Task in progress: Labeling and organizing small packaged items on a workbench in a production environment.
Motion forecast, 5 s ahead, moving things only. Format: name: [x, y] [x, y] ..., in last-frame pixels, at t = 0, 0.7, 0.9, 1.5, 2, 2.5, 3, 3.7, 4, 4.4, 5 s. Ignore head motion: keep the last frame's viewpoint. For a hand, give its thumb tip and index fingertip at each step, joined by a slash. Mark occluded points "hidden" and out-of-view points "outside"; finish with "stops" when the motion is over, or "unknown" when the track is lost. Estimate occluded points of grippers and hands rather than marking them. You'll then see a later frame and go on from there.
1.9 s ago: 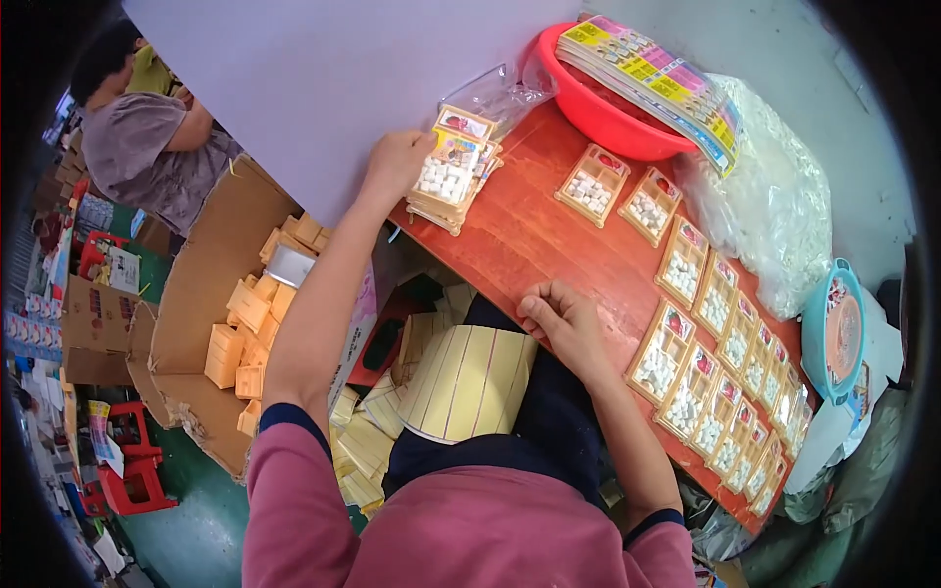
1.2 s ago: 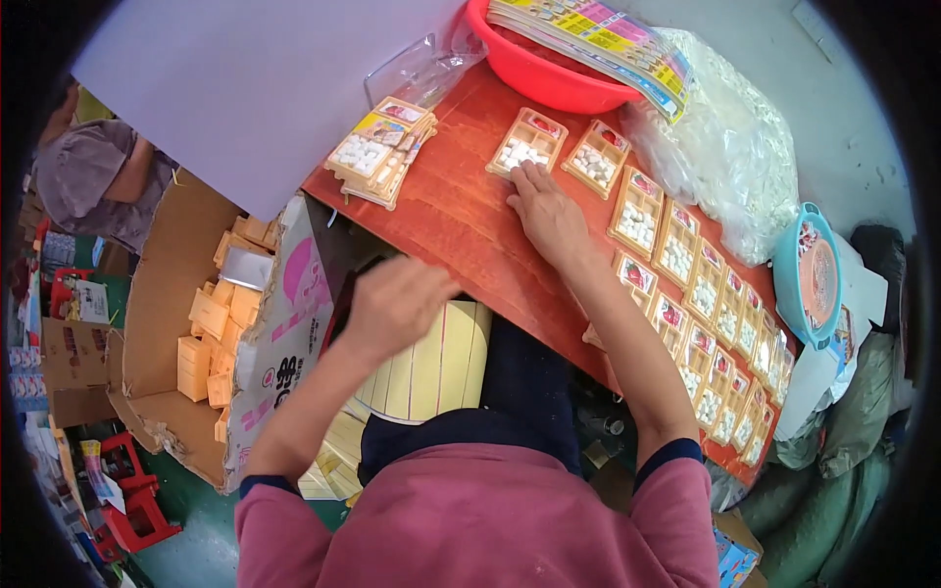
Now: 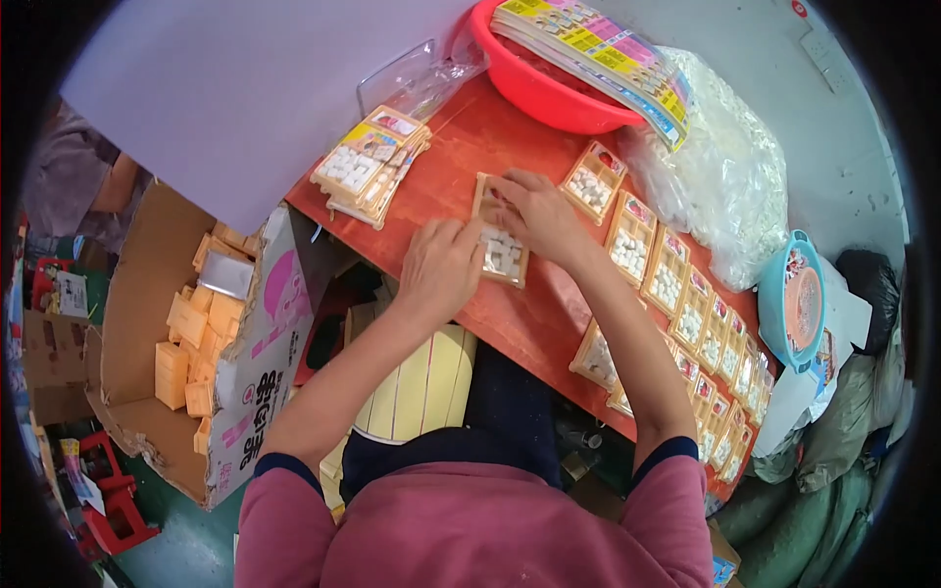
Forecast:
orange candy box: [501, 229] [496, 253] stops
label sheet with yellow backing: [416, 385] [408, 389] [402, 396] [388, 395] [384, 395] [385, 396] [385, 399] [390, 402] [391, 403] [383, 382] [415, 391]
yellow label strip: hidden hidden hidden [427, 380] [430, 380] [431, 382] [431, 384] [435, 392] [437, 395] [595, 395] [530, 303]
left hand: [477, 245]/[477, 220] [434, 347]/[420, 326] [422, 345]/[409, 321] [396, 323]/[393, 324] [398, 320]/[403, 324] [400, 324]/[402, 329] [402, 333]/[399, 339] [411, 341]/[409, 336] [416, 343]/[416, 340] [429, 318]/[426, 321] [470, 314]/[467, 292]
right hand: [494, 211]/[493, 178] [489, 307]/[488, 282] [455, 382]/[454, 361] [424, 347]/[418, 328] [434, 345]/[413, 325] [429, 346]/[410, 326] [423, 331]/[424, 326] [450, 344]/[441, 343] [442, 346]/[433, 334] [656, 395]/[653, 396] [603, 291]/[609, 287]

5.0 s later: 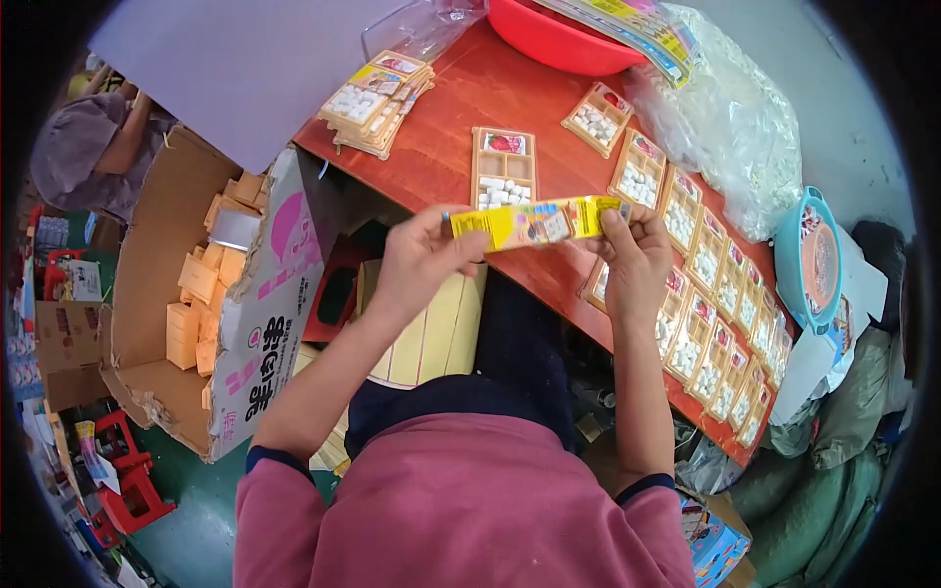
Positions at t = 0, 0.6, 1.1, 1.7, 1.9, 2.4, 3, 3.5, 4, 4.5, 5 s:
orange candy box: [504, 176] [504, 176] [468, 208] [454, 230] [452, 231] [443, 237] [416, 234] [393, 107] [351, 82] stops
label sheet with yellow backing: [426, 326] [426, 326] [426, 326] [426, 326] [426, 326] [426, 326] [426, 326] [426, 326] [424, 320] [405, 341] [390, 321]
yellow label strip: [537, 222] [526, 165] [478, 191] [462, 213] [461, 214] [440, 220] [410, 216] [398, 82] [365, 66] hidden hidden
left hand: [475, 232]/[472, 214] [470, 160]/[458, 145] [427, 202]/[408, 192] [430, 229]/[427, 235] [435, 227]/[434, 232] [411, 229]/[434, 218] [398, 229]/[429, 229] [340, 183]/[350, 173] [452, 264]/[440, 243] [408, 310]/[399, 284] [321, 390]/[323, 373]
right hand: [611, 211]/[617, 209] [566, 171]/[593, 160] [524, 190]/[547, 167] [493, 203]/[510, 179] [493, 203]/[509, 181] [457, 208]/[462, 204] [439, 199]/[450, 212] [408, 100]/[408, 111] [429, 90]/[435, 99] [445, 291]/[439, 270] [487, 370]/[476, 364]

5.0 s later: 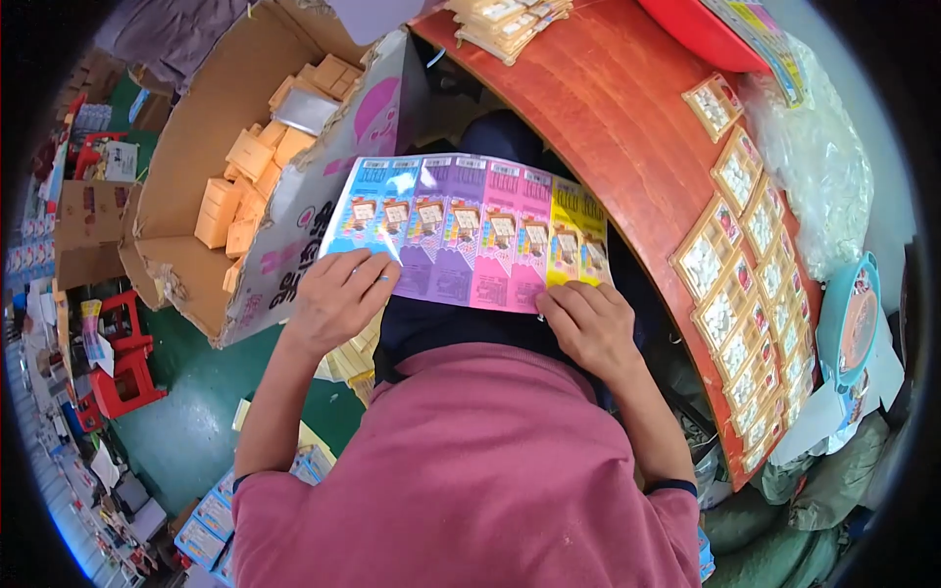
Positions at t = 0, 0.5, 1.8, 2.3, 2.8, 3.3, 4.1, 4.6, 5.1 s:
orange candy box: [713, 107] [713, 107] [713, 107] [713, 107] [713, 107] [713, 107] [713, 107] [703, 105] [590, 143]
label sheet with yellow backing: [468, 232] [494, 229] [508, 246] [508, 251] [505, 251] [509, 247] [514, 237] stops
blue label strip: [360, 213] [420, 235] [497, 247] [495, 250] [498, 250] [501, 253] [629, 338] [651, 307] [636, 294]
blue label strip: [393, 216] [457, 233] [522, 259] [522, 261] [519, 267] [523, 272] [522, 243] stops
left hand: [376, 288]/[386, 268] [420, 195]/[415, 184] [507, 192]/[513, 191] [516, 204]/[520, 204] [506, 198]/[513, 200] [492, 194]/[494, 198] [618, 131]/[618, 93] [719, 143]/[727, 113] [628, 188]/[611, 117]
right hand: [559, 309]/[551, 300] [581, 280]/[574, 271] [522, 199]/[530, 192] [523, 205]/[530, 204] [521, 203]/[530, 202] [519, 237]/[537, 215] [694, 327]/[707, 328] [698, 318]/[706, 313] [716, 285]/[720, 283]

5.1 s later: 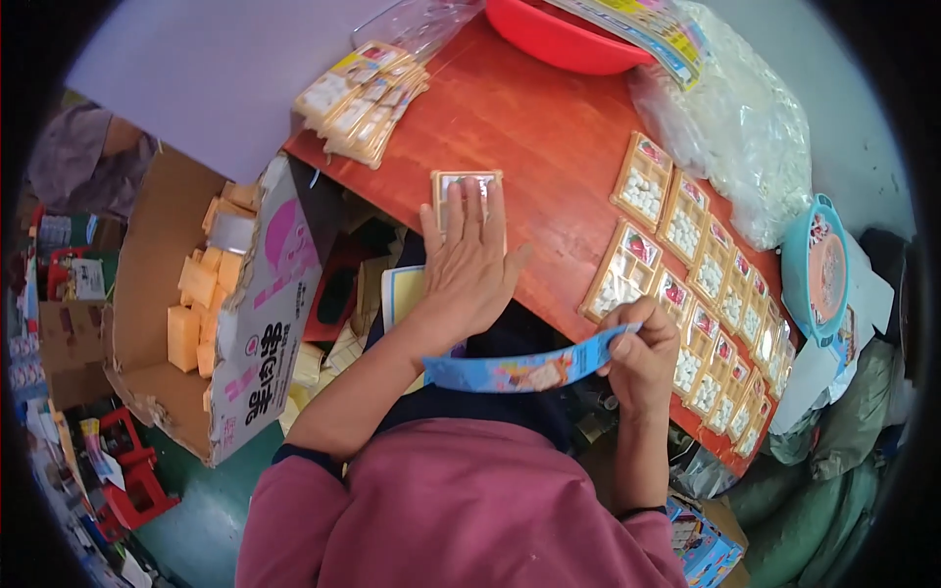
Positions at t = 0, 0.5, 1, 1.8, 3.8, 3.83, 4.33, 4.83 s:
orange candy box: [469, 220] [467, 234] [467, 234] [445, 246] [374, 265] [380, 262] [381, 150] [339, 87]
blue label strip: [529, 372] [500, 222] [490, 214] [459, 232] [370, 242] [375, 239] [391, 129] [352, 72]
left hand: [520, 251]/[485, 184] [432, 205]/[444, 207] [438, 214]/[426, 210] [404, 233]/[397, 226] [358, 245]/[392, 234] [365, 243]/[398, 231] [329, 141]/[341, 129] [330, 128]/[311, 105]
right hand: [615, 339]/[624, 331] [581, 215]/[582, 215] [539, 202]/[555, 206] [498, 223]/[515, 223] [388, 244]/[409, 233] [396, 241]/[413, 232] [409, 155]/[408, 166] [359, 85]/[381, 104]

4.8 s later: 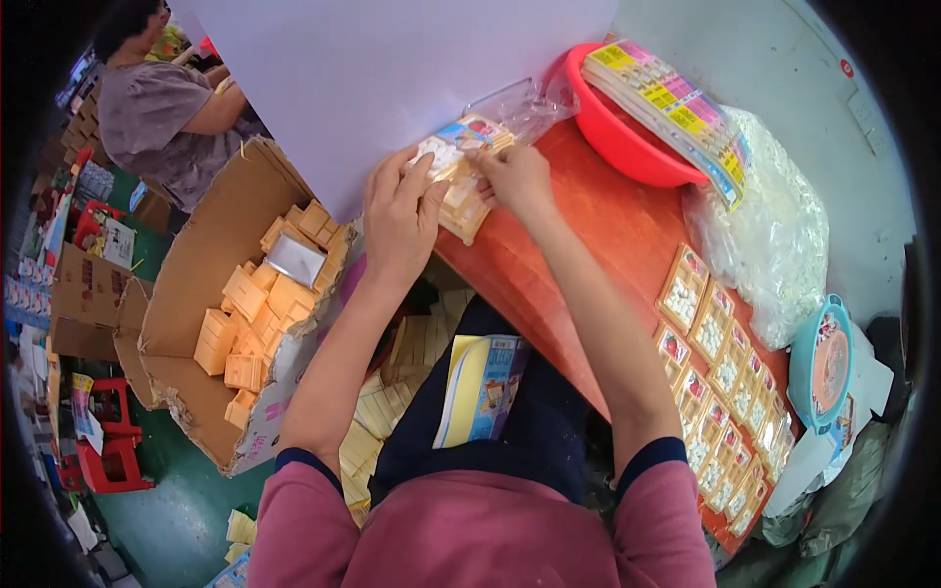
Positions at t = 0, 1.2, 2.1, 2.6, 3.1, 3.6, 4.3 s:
blue label strip: [493, 391] [490, 405] [488, 399] [487, 402] [484, 400] [485, 400] [608, 465]
left hand: [441, 189]/[428, 161] [490, 355]/[486, 349] [480, 349]/[476, 348] [487, 354]/[483, 348] [468, 341]/[468, 339] [475, 345]/[472, 345] [648, 298]/[666, 268]
right hand: [464, 151]/[478, 173] [502, 353]/[498, 359] [507, 354]/[501, 363] [497, 353]/[497, 357] [504, 366]/[501, 371] [504, 368]/[501, 356] [667, 456]/[676, 449]

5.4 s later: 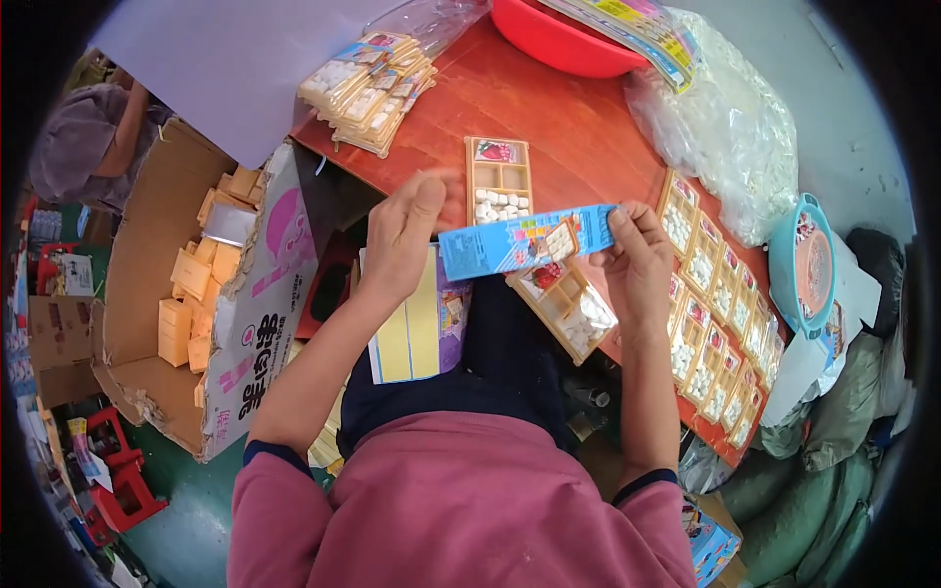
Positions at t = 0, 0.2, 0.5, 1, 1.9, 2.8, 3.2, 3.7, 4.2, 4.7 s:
orange candy box: [498, 187] [498, 187] [498, 187] [499, 183] [425, 215] [416, 212] [417, 200] [414, 171] [358, 49] [367, 55]
blue label strip: [529, 241] [522, 192] [513, 177] [508, 178] [443, 206] [430, 201] [414, 185] [410, 164] [368, 46] [372, 39]
left hand: [439, 180]/[448, 167] [464, 178]/[466, 182] [461, 170]/[451, 163] [468, 171]/[450, 161] [411, 216]/[407, 224] [393, 207]/[391, 206] [392, 208]/[427, 200] [377, 159]/[396, 153] [346, 31]/[334, 40] [354, 24]/[349, 19]
right hand: [617, 209]/[614, 209] [600, 178]/[600, 180] [561, 171]/[574, 173] [548, 175]/[568, 174] [471, 190]/[487, 181] [474, 176]/[480, 178] [427, 185]/[437, 194] [467, 167]/[476, 179] [494, 217]/[502, 222] [548, 358]/[549, 287]

